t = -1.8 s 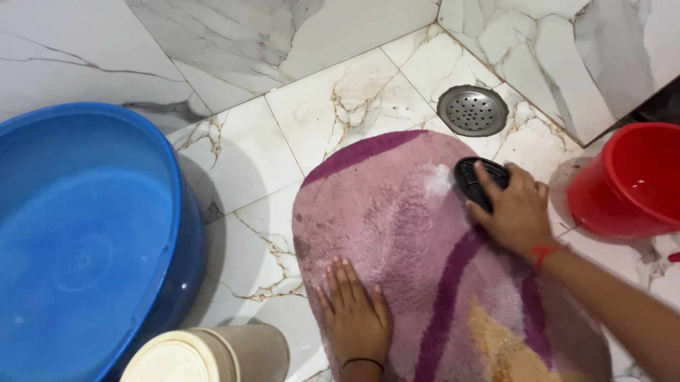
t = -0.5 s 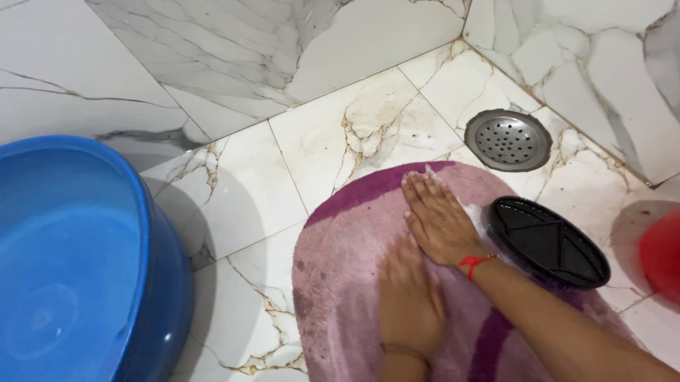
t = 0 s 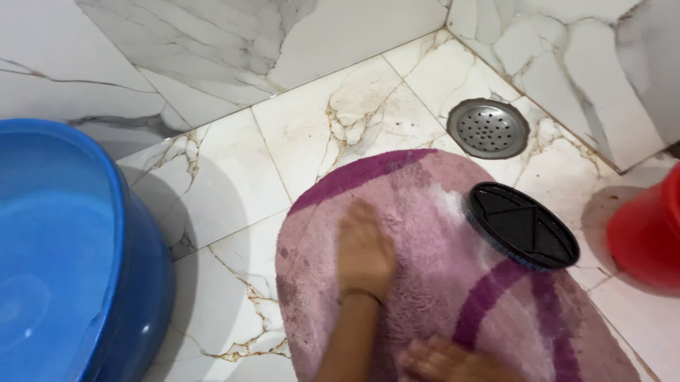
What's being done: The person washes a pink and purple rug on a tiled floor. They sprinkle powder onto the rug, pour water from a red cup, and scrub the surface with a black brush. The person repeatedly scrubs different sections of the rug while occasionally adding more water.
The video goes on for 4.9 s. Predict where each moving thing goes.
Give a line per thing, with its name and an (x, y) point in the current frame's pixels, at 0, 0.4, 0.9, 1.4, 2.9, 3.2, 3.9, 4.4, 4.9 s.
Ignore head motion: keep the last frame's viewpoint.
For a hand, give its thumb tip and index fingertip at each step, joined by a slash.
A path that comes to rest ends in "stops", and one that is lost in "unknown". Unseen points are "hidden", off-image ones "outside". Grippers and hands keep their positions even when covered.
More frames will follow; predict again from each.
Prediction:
black scrub brush: (523, 225) (523, 225) (523, 225) (523, 225) (523, 225) (523, 225) (477, 280) (452, 305) (449, 274)
red plastic cup: (648, 231) (648, 231) outside outside (659, 256) stops
left hand: (388, 230)/(364, 198) (432, 376)/(425, 323) (511, 324)/(472, 279) outside/(531, 361) (377, 318)/(353, 273) (410, 281)/(380, 246) (346, 240)/(317, 213) (358, 295)/(320, 273) (337, 309)/(302, 285)
right hand: outside/(400, 363) (659, 203)/(654, 179) outside outside outside (485, 360)/(468, 329) (471, 307)/(448, 256) (449, 326)/(424, 273) (445, 309)/(427, 260)

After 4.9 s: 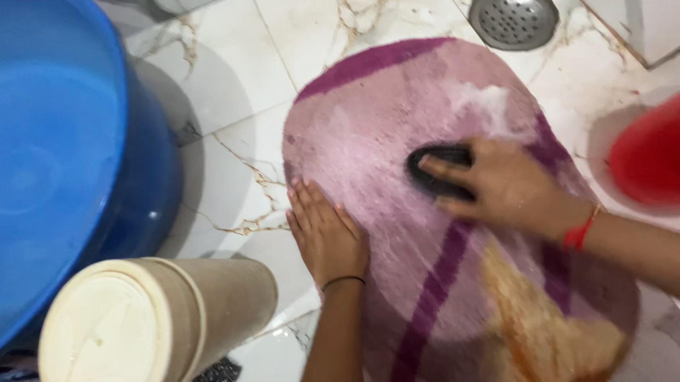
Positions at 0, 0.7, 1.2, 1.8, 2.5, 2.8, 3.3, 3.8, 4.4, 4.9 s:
black scrub brush: (448, 173) (371, 189) (344, 124) (301, 98) (327, 59) (370, 60) (396, 30) (395, 116) (433, 133) (464, 91)
left hand: (337, 207)/(304, 184) (324, 213)/(290, 194) (307, 210)/(271, 205) (306, 207)/(269, 201) (308, 209)/(270, 201) (307, 208)/(270, 201) (302, 203)/(266, 195) (302, 201)/(266, 196) (305, 205)/(268, 199) (307, 207)/(269, 202)
right hand: (441, 207)/(428, 163) (374, 236)/(356, 189) (345, 158)/(341, 131) (311, 137)/(304, 111) (323, 96)/(327, 61) (368, 97)/(375, 69) (366, 100)/(393, 114) (404, 106)/(433, 100) (425, 185)/(422, 139) (442, 149)/(453, 113)

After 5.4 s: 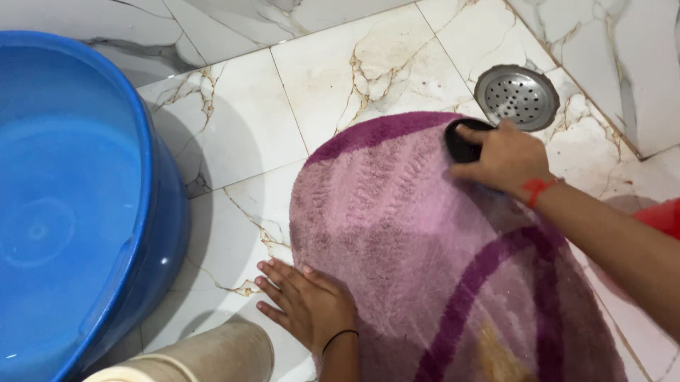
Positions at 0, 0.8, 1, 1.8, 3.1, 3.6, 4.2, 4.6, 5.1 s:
black scrub brush: (473, 145) (421, 159) (388, 163) (369, 145) (363, 211) (389, 260) (360, 170) (333, 155) (317, 169)
left hand: (308, 272)/(270, 263) (312, 269)/(276, 259) (310, 268)/(273, 257) (313, 269)/(277, 256) (310, 270)/(274, 258) (311, 272)/(276, 259) (304, 273)/(267, 265) (297, 287)/(254, 274) (292, 284)/(248, 279)
right hand: (436, 195)/(449, 143) (401, 209)/(400, 165) (373, 204)/(381, 158) (347, 187)/(358, 140) (356, 230)/(356, 178) (391, 285)/(379, 234) (349, 217)/(342, 166) (323, 209)/(312, 154) (306, 217)/(303, 169)

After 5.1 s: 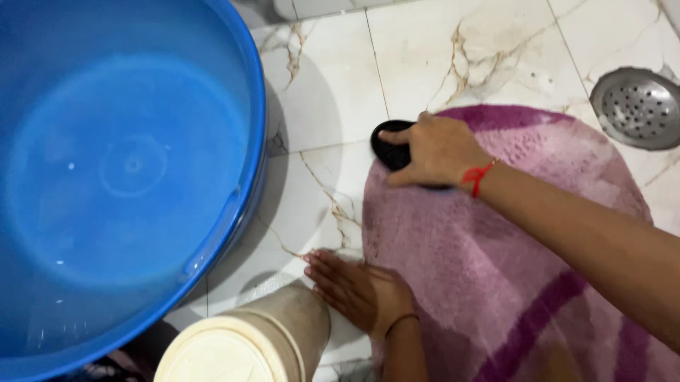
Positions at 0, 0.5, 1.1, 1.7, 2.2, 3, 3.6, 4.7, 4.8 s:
black scrub brush: (404, 149) (399, 170) (415, 171) (447, 172) (543, 250) (429, 241) (440, 200) (473, 187) (407, 250)
pink and purple rug: (521, 267) (521, 267) (521, 267) (512, 268) (513, 308) (533, 320) stops
left hand: (356, 263)/(315, 251) (356, 257)/(313, 247) (375, 238)/(332, 222) (376, 217)/(365, 223) (379, 272)/(370, 276) (370, 251)/(356, 223) (372, 250)/(361, 223) (375, 246)/(364, 219) (376, 244)/(365, 217)
right hand: (385, 198)/(385, 145) (387, 206)/(393, 154) (404, 208)/(392, 157) (425, 194)/(436, 143) (516, 268)/(526, 212) (409, 265)/(432, 211) (418, 228)/(434, 180) (437, 213)/(472, 170) (398, 265)/(431, 220)

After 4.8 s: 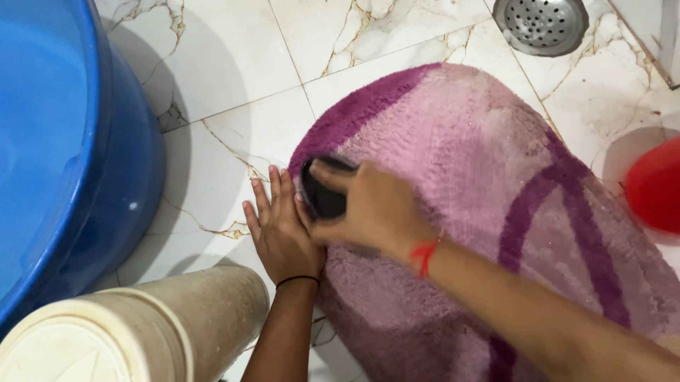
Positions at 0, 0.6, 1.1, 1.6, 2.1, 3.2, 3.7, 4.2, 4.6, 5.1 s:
black scrub brush: (336, 196) (442, 161) (484, 140) (482, 146) (499, 139) (515, 122) (497, 122) (442, 251) (436, 236) (426, 265)
left hand: (297, 195)/(284, 169) (296, 197)/(283, 172) (293, 200)/(281, 175) (295, 200)/(281, 174) (295, 199)/(283, 174) (299, 198)/(285, 172) (297, 201)/(282, 175) (298, 200)/(285, 176) (349, 210)/(325, 172) (475, 336)/(480, 300)
right hand: (326, 213)/(357, 161) (409, 202)/(416, 140) (440, 177)/(465, 124) (437, 190)/(460, 142) (451, 181)/(473, 122) (470, 157)/(489, 98) (462, 167)/(472, 99) (408, 281)/(403, 222) (404, 253)/(406, 190) (396, 291)/(366, 235)

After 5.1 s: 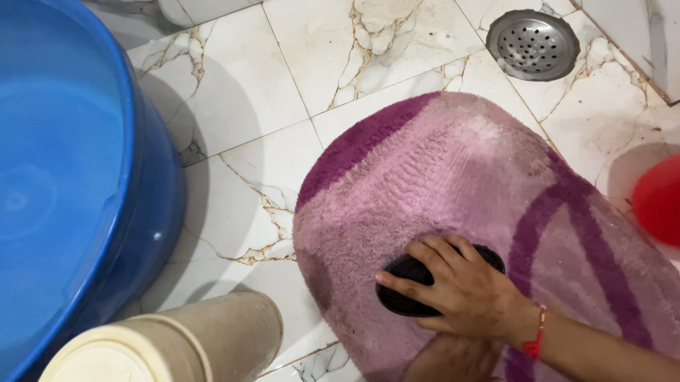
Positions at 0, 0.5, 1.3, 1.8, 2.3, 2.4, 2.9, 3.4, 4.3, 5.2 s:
black scrub brush: (436, 280) (409, 162) (464, 222) (470, 105) (481, 129) (485, 98) (483, 190) (469, 182) (447, 170) (442, 86)
left hand: (491, 354)/(493, 317) (473, 331)/(452, 297) (424, 287)/(378, 261) (426, 295)/(383, 265) (426, 294)/(383, 262) (426, 295)/(384, 263) (428, 296)/(385, 262) (371, 220)/(338, 192) (369, 216)/(331, 185) (370, 213)/(332, 182)
right hand: (407, 307)/(376, 253) (387, 195)/(373, 144) (446, 249)/(424, 199) (445, 129)/(438, 79) (463, 165)/(454, 119) (461, 128)/(467, 77) (470, 221)/(450, 169) unknown

